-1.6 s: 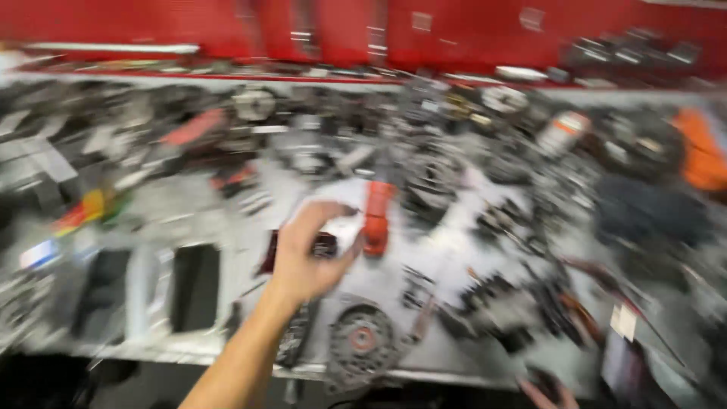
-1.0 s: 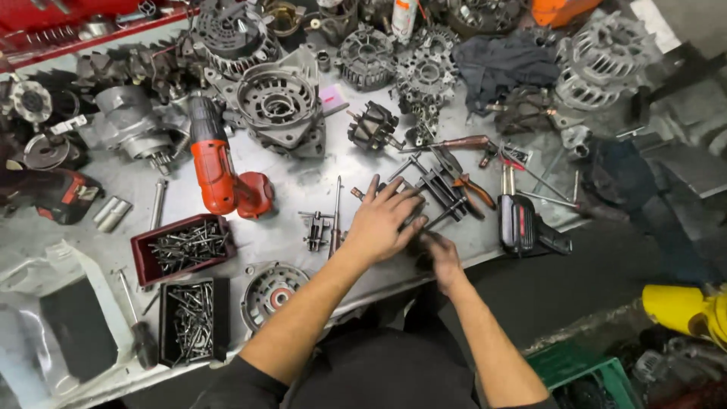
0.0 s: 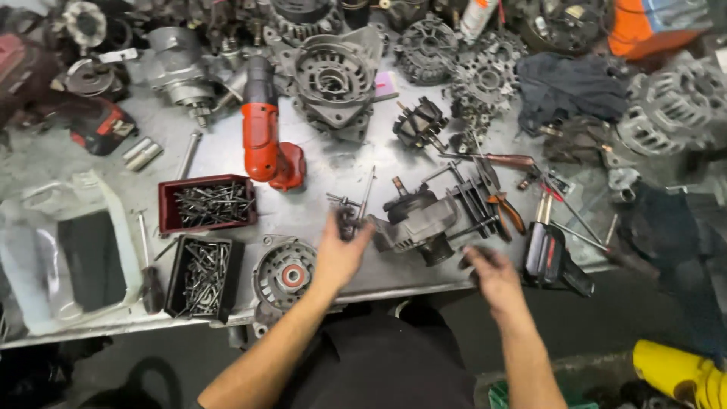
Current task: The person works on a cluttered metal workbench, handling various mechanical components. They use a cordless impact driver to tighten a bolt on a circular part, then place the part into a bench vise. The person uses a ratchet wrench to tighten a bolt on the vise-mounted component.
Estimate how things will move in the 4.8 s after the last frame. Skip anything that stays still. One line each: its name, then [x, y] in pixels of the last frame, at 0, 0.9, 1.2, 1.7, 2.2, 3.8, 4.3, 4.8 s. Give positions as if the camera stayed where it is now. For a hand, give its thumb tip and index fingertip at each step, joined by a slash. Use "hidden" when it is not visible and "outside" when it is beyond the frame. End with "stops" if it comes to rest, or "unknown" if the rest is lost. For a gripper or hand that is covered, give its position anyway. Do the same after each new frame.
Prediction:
alternator housing with black rotor: [416, 223] [412, 221] [406, 238] [419, 247] [405, 242] hidden [429, 223] [429, 223]
left hand: [372, 226]/[355, 215] [392, 224]/[378, 233] [400, 235]/[362, 233] [398, 243]/[377, 214] [380, 223]/[368, 201] outside outside outside/[122, 388]
right hand: [468, 249]/[462, 254] [429, 202]/[439, 203] [426, 237]/[436, 224] [417, 291]/[454, 255] [416, 298]/[437, 265] unknown

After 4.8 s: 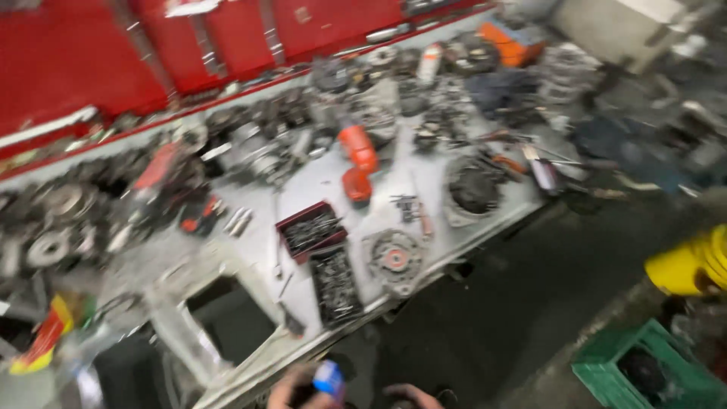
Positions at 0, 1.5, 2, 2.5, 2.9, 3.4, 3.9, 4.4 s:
small blue, red and white bearing box: [328, 378] [607, 218] [531, 145] [535, 96] [530, 102] [544, 103] [560, 91] [563, 94]
black-handled flat screwdriver: hidden hidden hidden [523, 120] [586, 125] [594, 119] [603, 121] [604, 128]
left hand: [329, 394]/[321, 371] [618, 214]/[608, 216] [530, 145]/[526, 134] [535, 90]/[521, 89] [527, 92]/[528, 91] [543, 94]/[543, 92] [562, 86]/[561, 76] [568, 91]/[564, 76]

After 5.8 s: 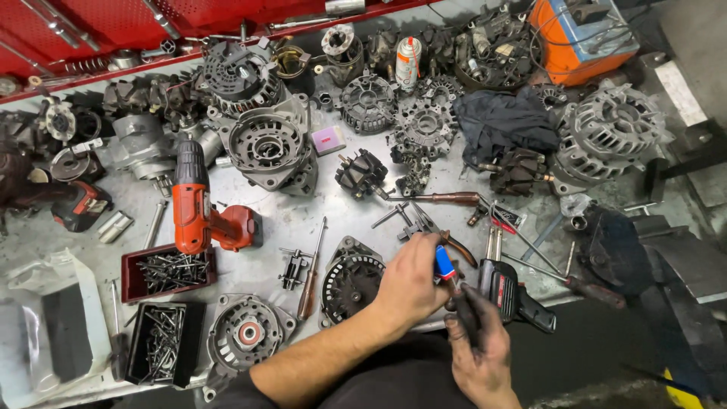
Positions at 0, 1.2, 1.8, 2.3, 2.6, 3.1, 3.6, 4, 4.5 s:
small blue, red and white bearing box: [444, 264] [452, 276] [448, 279] [443, 293] [433, 288] [453, 302] [438, 305] [440, 287] [463, 294]
black-handled flat screwdriver: [466, 312] [467, 317] [482, 310] [479, 334] [477, 341] [496, 329] [573, 304] [519, 302] [516, 319]
left hand: [442, 278]/[437, 242] [456, 284]/[445, 260] [450, 299]/[449, 287] [443, 310]/[443, 284] [449, 295]/[435, 282] [458, 324]/[463, 283] [463, 331]/[453, 300] [447, 278]/[459, 276] [461, 296]/[466, 302]
right hand: [455, 318]/[469, 292] [453, 320]/[463, 307] [474, 311]/[484, 294] [482, 336]/[470, 333] [486, 352]/[478, 350] [465, 325]/[490, 317] [517, 297]/[534, 296] [491, 290]/[506, 276] [465, 312]/[506, 306]

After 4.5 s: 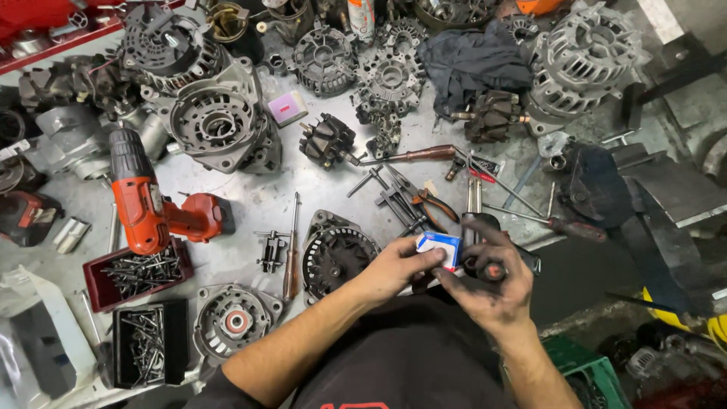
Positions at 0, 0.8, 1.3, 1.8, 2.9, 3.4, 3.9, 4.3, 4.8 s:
small blue, red and white bearing box: [438, 250] [459, 268] [456, 273] [465, 158] [420, 113] stops
black-handled flat screwdriver: [491, 269] [513, 260] [498, 299] [519, 247] [489, 260] [483, 271] [482, 281] [496, 288] [496, 291]
small steel ball bearing: hidden hidden hidden hidden [433, 232] [433, 238] [438, 240] [439, 245] [443, 247]
left hand: [436, 252]/[443, 256] [437, 251]/[438, 263] [420, 219]/[449, 242] [432, 241]/[435, 232] [420, 222]/[430, 223] [425, 227]/[429, 224] [429, 226]/[430, 225] [432, 231]/[432, 229] [439, 236]/[440, 236]
right hand: [440, 269]/[479, 258] [478, 269]/[492, 267] [444, 284]/[482, 275] [474, 238]/[506, 230] [480, 266]/[514, 256] [474, 277]/[515, 275] [475, 290]/[515, 289] [475, 279]/[508, 281] [472, 288]/[510, 289]

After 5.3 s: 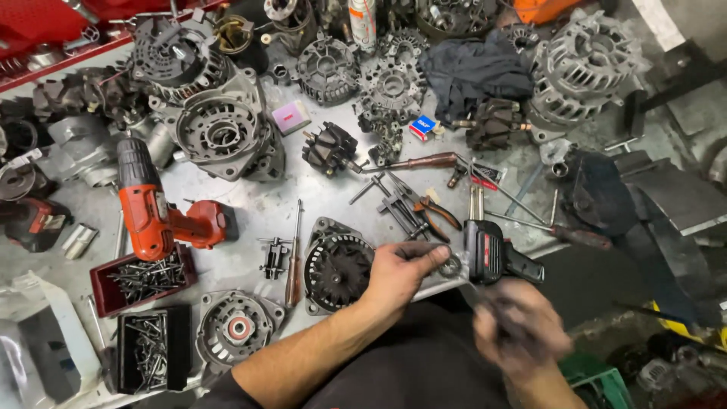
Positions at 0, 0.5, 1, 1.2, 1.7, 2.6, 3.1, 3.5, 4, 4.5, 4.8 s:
black-handled flat screwdriver: [503, 316] [534, 322] [462, 294] [460, 293] [456, 292] [470, 300] [483, 281] [477, 284] [509, 303] [438, 291] [369, 332]
small steel ball bearing: [449, 266] [448, 260] [440, 264] [437, 269] [435, 275] [453, 274] [457, 266] [463, 273] [527, 267] [448, 256] [397, 244]
left hand: [442, 248]/[442, 248] [444, 247]/[445, 248] [442, 249]/[440, 255] [440, 252]/[439, 256] [440, 258]/[439, 259] [452, 255]/[454, 275] [443, 259]/[443, 263] [451, 275]/[462, 255] [394, 173]/[385, 158] [432, 315]/[433, 316] [369, 353]/[376, 355]
right hand: [500, 314]/[542, 322] [516, 317]/[554, 323] [457, 293]/[449, 261] [454, 296]/[447, 266] [454, 303]/[443, 266] [458, 298]/[465, 287] [465, 279]/[472, 260] [459, 287]/[463, 273] [518, 269]/[525, 261] [452, 255]/[449, 250] [397, 244]/[390, 234]

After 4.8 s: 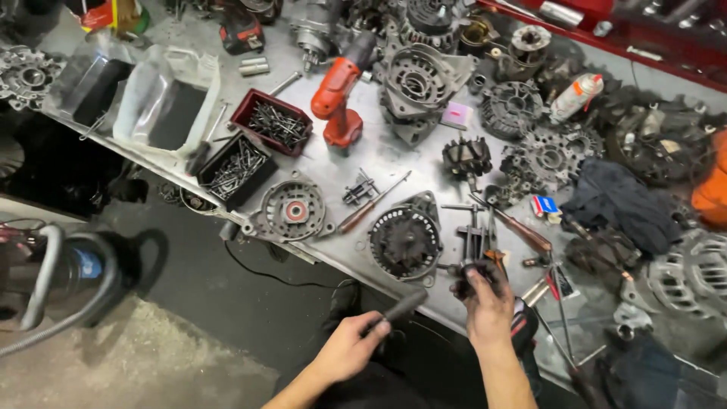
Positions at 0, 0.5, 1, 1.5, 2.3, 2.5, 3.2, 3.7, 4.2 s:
black-handled flat screwdriver: [398, 310] [336, 230] [417, 224] [370, 192] [340, 194] [335, 208] [335, 224] [354, 237] [323, 183]
small steel ball bearing: [473, 273] [445, 242] [463, 283] [408, 253] [407, 255] [411, 253] [407, 255] [407, 247] [407, 247]
left hand: [386, 324]/[385, 332] [336, 254]/[329, 266] [399, 248]/[394, 226] [375, 226]/[364, 230] [345, 226]/[337, 231] [340, 238]/[331, 245] [338, 254]/[328, 259] [335, 250]/[331, 267] [341, 201]/[332, 185]
right hand: [474, 273]/[474, 262] [446, 245]/[447, 237] [456, 276]/[458, 267] [392, 255]/[410, 242] [386, 257]/[403, 240] [387, 257]/[407, 240] [387, 259]/[402, 239] [380, 254]/[400, 231] [388, 311]/[404, 303]

